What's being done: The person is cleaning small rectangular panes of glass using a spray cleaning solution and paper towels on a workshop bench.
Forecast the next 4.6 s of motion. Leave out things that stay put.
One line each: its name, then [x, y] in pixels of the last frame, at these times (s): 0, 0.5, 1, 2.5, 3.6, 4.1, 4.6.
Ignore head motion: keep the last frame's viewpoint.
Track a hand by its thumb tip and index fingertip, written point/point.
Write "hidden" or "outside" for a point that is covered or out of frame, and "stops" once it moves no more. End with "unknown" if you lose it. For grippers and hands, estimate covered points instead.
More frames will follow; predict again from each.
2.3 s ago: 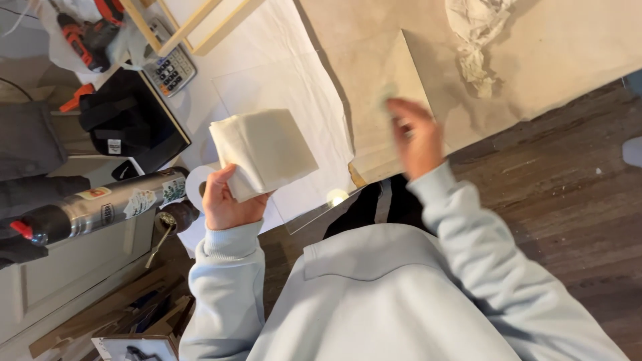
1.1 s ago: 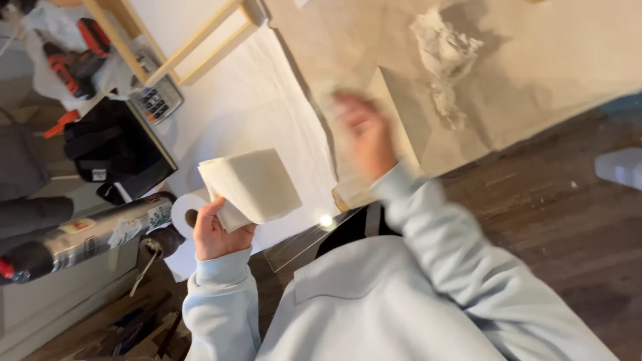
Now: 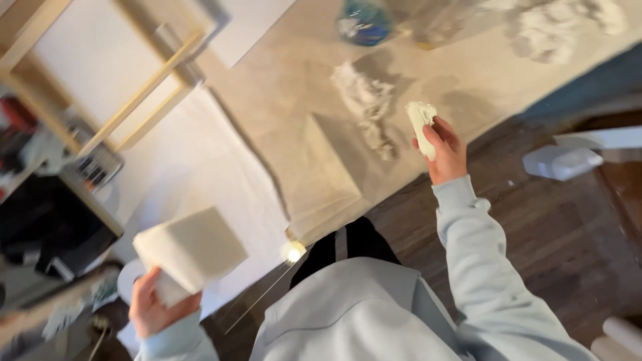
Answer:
folded white paper towel: [191, 253] [185, 253] [178, 254] [206, 250] [201, 234] [202, 252] [202, 249]
pale green paper towel wad: [421, 127] [445, 94] stops
crumpled white paper towel: [547, 32] [547, 32] [523, 43] [301, 121] [95, 306] [290, 166] [335, 156]
right hand: [428, 129]/[429, 117] [520, 49]/[543, 14] [525, 54]/[533, 31] [312, 130]/[309, 116] [162, 285]/[144, 272] [296, 181]/[292, 166] [337, 164]/[339, 152]

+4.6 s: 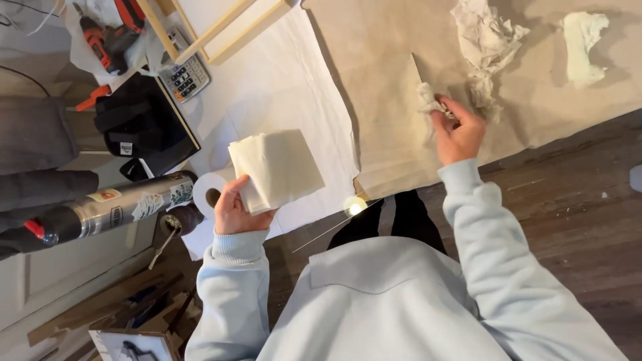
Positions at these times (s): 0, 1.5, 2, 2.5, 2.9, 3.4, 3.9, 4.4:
crumpled white paper towel: [428, 104] [443, 135] [381, 183] [263, 286] [436, 145] [430, 162] [443, 129] [438, 129]
left hand: [240, 182]/[256, 159] [238, 179]/[254, 156] [231, 186]/[243, 162] [238, 179]/[251, 152] stops
right hand: [425, 116]/[431, 102] [438, 148]/[442, 135] [399, 190]/[389, 181] [301, 276]/[282, 270] [431, 156]/[434, 146] [436, 168]/[432, 165] [444, 131]/[458, 117] [437, 141]/[445, 129]

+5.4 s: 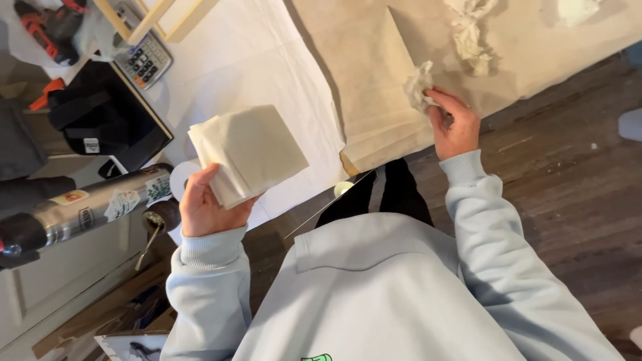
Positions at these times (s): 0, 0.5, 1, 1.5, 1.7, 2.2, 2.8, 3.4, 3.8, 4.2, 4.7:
crumpled white paper towel: [419, 86] [444, 95] [436, 104] [430, 104] [423, 108] [428, 107] [375, 133] [358, 157] [346, 134] [375, 127] [405, 94]
right hand: [431, 106]/[427, 92] [475, 93]/[470, 86] [432, 124]/[433, 100] [439, 120]/[438, 103] [436, 115]/[429, 93] [423, 113]/[429, 97] [391, 152]/[386, 136] [371, 165]/[354, 158] [351, 133]/[337, 126] [390, 139]/[378, 124] [413, 105]/[402, 80]

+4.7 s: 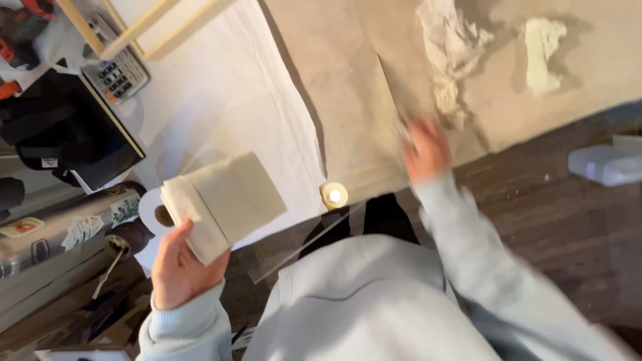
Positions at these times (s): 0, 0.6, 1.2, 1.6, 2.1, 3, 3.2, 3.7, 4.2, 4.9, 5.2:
clear glass pane: [306, 165] [299, 161] [309, 179] [311, 178] [319, 175] [311, 178] [311, 188] [303, 198] [297, 195] [306, 185] [303, 186]
folded white paper towel: [223, 204] [222, 203] [231, 219] [234, 211] [237, 206] [247, 202] [246, 212] [227, 228] [216, 230] [224, 217] [217, 223]
crumpled white paper towel: [404, 132] [409, 131] [269, 203] [244, 204] [197, 143] [261, 122] [323, 198] [267, 212] [338, 201] [275, 271] [351, 177]
left hand: [186, 227]/[207, 191] [190, 214]/[207, 198] [205, 240]/[211, 214] [209, 231]/[220, 205] [224, 219]/[237, 198] [223, 221]/[238, 203] [224, 229]/[234, 212] [205, 242]/[217, 218] [189, 241]/[201, 217] [191, 231]/[204, 208] [184, 238]/[197, 213]
right hand: [411, 144]/[403, 118] [409, 139]/[411, 124] [280, 209]/[263, 198] [271, 196]/[249, 185] [243, 165]/[204, 150] [276, 141]/[267, 117] [337, 179]/[321, 160] [293, 213]/[280, 221] [343, 199]/[325, 199] [291, 267]/[274, 267] [362, 180]/[348, 176]

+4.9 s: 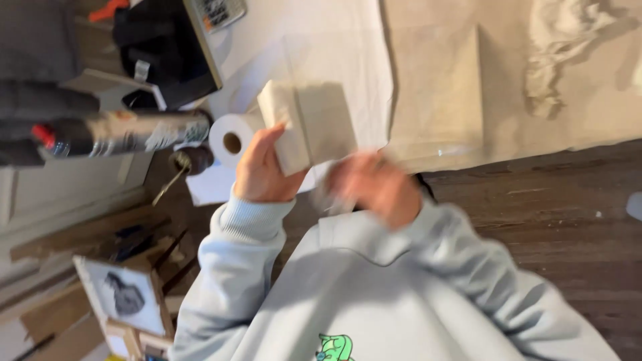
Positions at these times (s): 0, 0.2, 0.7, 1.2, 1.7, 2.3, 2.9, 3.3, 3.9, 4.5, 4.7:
clear glass pane: [386, 108] [383, 109] [377, 109] [388, 112] [384, 117] [377, 116] [398, 122] [387, 123] [403, 122] [391, 116] [382, 119]
folded white paper towel: [307, 123] [301, 127] [297, 128] [307, 127] [298, 129] [275, 141] [317, 131] [294, 145] [321, 135] [309, 130] [299, 134]
crumpled white paper towel: [331, 191] [411, 131] [318, 200] [465, 125] [325, 119] [266, 87] [371, 64] [284, 114] [390, 104] [437, 127] [350, 203]
left hand: [278, 127]/[293, 111] [272, 131]/[286, 113] [268, 129]/[280, 102] [271, 127]/[281, 104] [274, 135]/[284, 111] [270, 143]/[274, 119] [287, 139]/[299, 121] [287, 135]/[297, 114] [293, 141]/[302, 121] [284, 135]/[292, 115] [277, 139]/[286, 119]
right hand: [346, 191]/[332, 187] [420, 137]/[411, 127] [355, 181]/[346, 175] [449, 139]/[449, 122] [365, 114]/[354, 100] [312, 95]/[307, 68] [385, 66]/[385, 49] [357, 98]/[351, 83] [410, 118]/[411, 103] [431, 148]/[419, 132] [377, 195]/[360, 196]

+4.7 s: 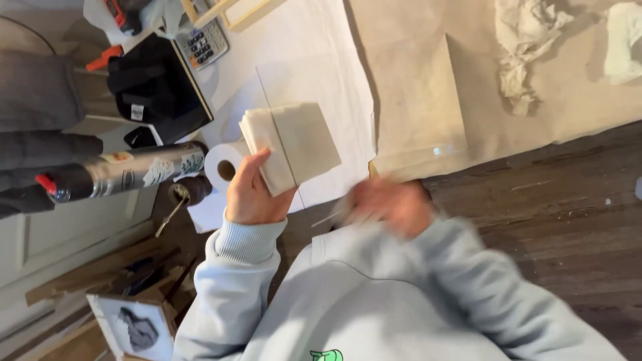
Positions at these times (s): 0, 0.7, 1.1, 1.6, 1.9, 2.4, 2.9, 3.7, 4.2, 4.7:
clear glass pane: [369, 125] [373, 139] [383, 134] [388, 156] [396, 160] [387, 157] [402, 162] [502, 213] [508, 170] [515, 147]
folded white paper towel: [291, 145] [287, 152] [307, 151] [300, 163] [316, 173] [310, 178] [324, 186] [484, 198] [486, 165] [458, 135]
crumpled white paper towel: [346, 209] [401, 171] [508, 185] [562, 193] [599, 179] [605, 181] [610, 178] [624, 188] outside outside
left hand: [270, 152]/[278, 132] [258, 163]/[264, 131] [266, 158]/[286, 150] [261, 177]/[273, 166] [273, 196]/[291, 170] [300, 185]/[292, 161] [308, 194]/[312, 163] [433, 221]/[503, 202] [452, 173]/[487, 178] [422, 160]/[466, 152]
right hand: [371, 199]/[356, 201] [411, 192]/[402, 172] [511, 194]/[514, 171] [569, 208]/[571, 179] [605, 194]/[605, 168] [613, 193]/[608, 169] [618, 189]/[618, 166] [630, 200]/[634, 177] outside outside

